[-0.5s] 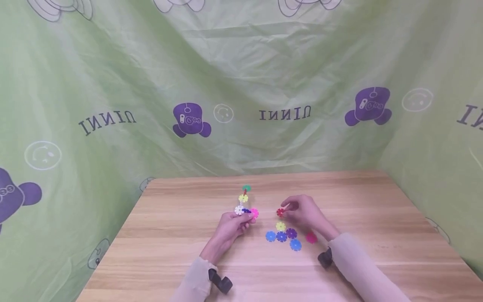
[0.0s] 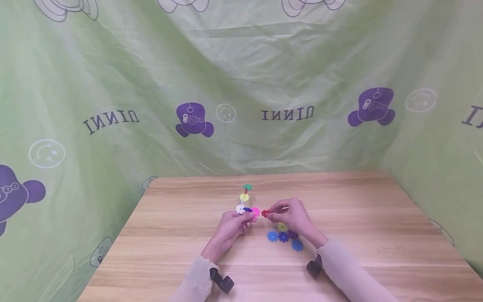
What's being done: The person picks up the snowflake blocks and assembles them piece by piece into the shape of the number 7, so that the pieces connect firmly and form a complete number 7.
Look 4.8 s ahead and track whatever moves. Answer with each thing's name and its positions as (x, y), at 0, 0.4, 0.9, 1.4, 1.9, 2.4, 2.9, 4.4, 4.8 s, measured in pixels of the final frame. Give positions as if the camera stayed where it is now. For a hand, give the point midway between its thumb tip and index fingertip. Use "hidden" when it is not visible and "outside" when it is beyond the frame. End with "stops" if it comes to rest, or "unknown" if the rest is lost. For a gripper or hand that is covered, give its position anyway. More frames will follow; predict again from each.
yellow snowflake block: (282, 226) (282, 226) (282, 226) (282, 226) (282, 226) (281, 226) (283, 226) (267, 214) (266, 215)
right hand: (269, 217) (266, 218) (262, 219) (263, 219) (276, 224) (281, 229) (284, 228) (272, 214) (270, 216)

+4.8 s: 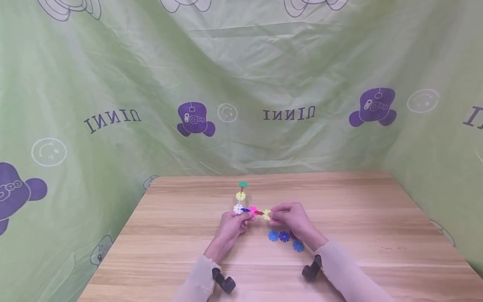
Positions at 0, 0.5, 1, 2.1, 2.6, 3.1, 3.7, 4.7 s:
multicolored snowflake block assembly: (244, 207) (244, 207) (242, 203) (234, 204) stops
red snowflake block: (260, 213) (258, 212) (256, 207) (248, 207) stops
yellow snowflake block: (267, 215) (265, 214) (262, 211) (255, 210) (255, 210) (255, 210) (257, 212) (256, 214)
light blue snowflake block: (273, 236) (273, 236) (273, 236) (273, 236) (272, 235) (270, 232) (264, 219) (262, 217)
right hand: (271, 215) (269, 214) (267, 212) (274, 229) (273, 239) (271, 234) (267, 222) (264, 220)

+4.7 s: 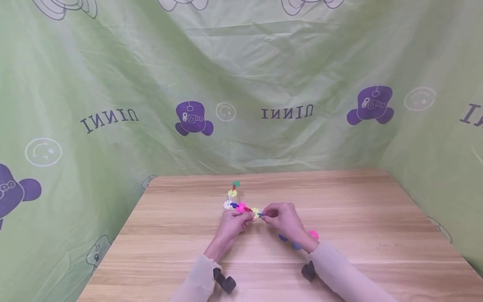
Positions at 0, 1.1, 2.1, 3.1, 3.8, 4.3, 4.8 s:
dark blue snowflake block: (282, 237) (283, 236) (281, 230) (268, 217) stops
right hand: (262, 219) (281, 234) (283, 232) (272, 218) stops

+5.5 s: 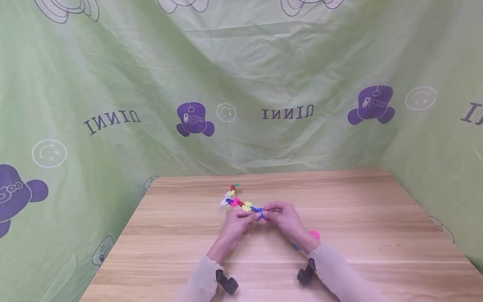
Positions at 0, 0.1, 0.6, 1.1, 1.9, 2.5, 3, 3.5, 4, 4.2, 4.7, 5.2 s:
purple snowflake block: (294, 233) (294, 233) (294, 233) (294, 232) (270, 218) (265, 216) stops
right hand: (264, 214) (265, 213) (294, 224) (295, 235) (273, 220) (265, 220) (264, 222) (265, 220) (295, 224) (307, 233) (315, 240) (315, 239)

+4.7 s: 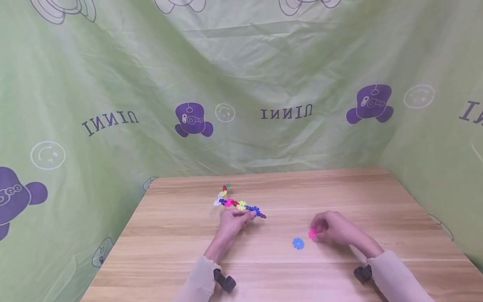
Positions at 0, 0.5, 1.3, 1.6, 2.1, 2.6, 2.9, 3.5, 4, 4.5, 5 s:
dark blue snowflake block: (256, 211) (255, 211) (256, 210) (256, 210) (256, 210) (256, 211) (256, 210) (253, 206) (249, 207) stops
pink snowflake block: (312, 233) (313, 233) (282, 221) (275, 221) (270, 220) (269, 219) (268, 218) (266, 216) (263, 216) stops
right hand: (315, 239) (315, 238) (283, 223) (277, 221) (274, 221) (271, 220) (270, 220) (269, 218) (272, 221) (293, 242) (297, 247)

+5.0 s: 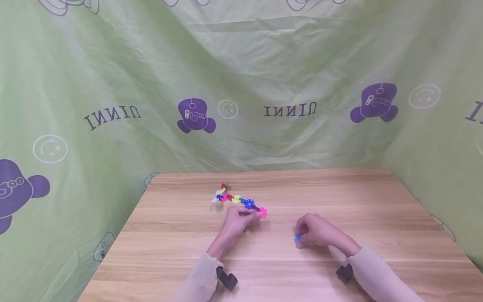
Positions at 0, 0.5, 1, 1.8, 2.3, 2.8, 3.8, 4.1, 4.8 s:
multicolored snowflake block assembly: (225, 198) (225, 198) (225, 198) (226, 197) (228, 198) (226, 200) (238, 197) (245, 196) (261, 205)
red snowflake block: (230, 197) (229, 197) (229, 197) (230, 197) (232, 198) (230, 200) (241, 198) (248, 199) (264, 209)
yellow snowflake block: (236, 200) (236, 199) (236, 199) (236, 199) (239, 200) (237, 202) (247, 201) (254, 204) (266, 216)
light blue snowflake block: (243, 201) (242, 201) (243, 201) (243, 201) (245, 203) (243, 205) (252, 206) (258, 209) (270, 224)
dark blue snowflake block: (249, 204) (249, 204) (249, 204) (249, 204) (251, 206) (250, 208) (257, 211) (264, 215) (272, 230)
purple snowflake block: (257, 209) (256, 208) (256, 208) (257, 208) (258, 211) (257, 212) (263, 217) (269, 223) (274, 240)
pink snowflake block: (263, 213) (262, 212) (262, 212) (263, 213) (264, 216) (263, 215) (269, 222) (273, 229) (276, 249)
light blue snowflake block: (298, 238) (294, 239) (274, 228) (268, 220) (269, 220) (267, 219) (273, 229) (277, 238) (277, 260)
left hand: (261, 215) (260, 215) (260, 214) (261, 215) (261, 218) (261, 219) (266, 225) (270, 232) (272, 251)
right hand: (299, 245) (295, 244) (277, 231) (271, 223) (270, 224) (269, 223) (276, 212) (272, 215) (264, 211)

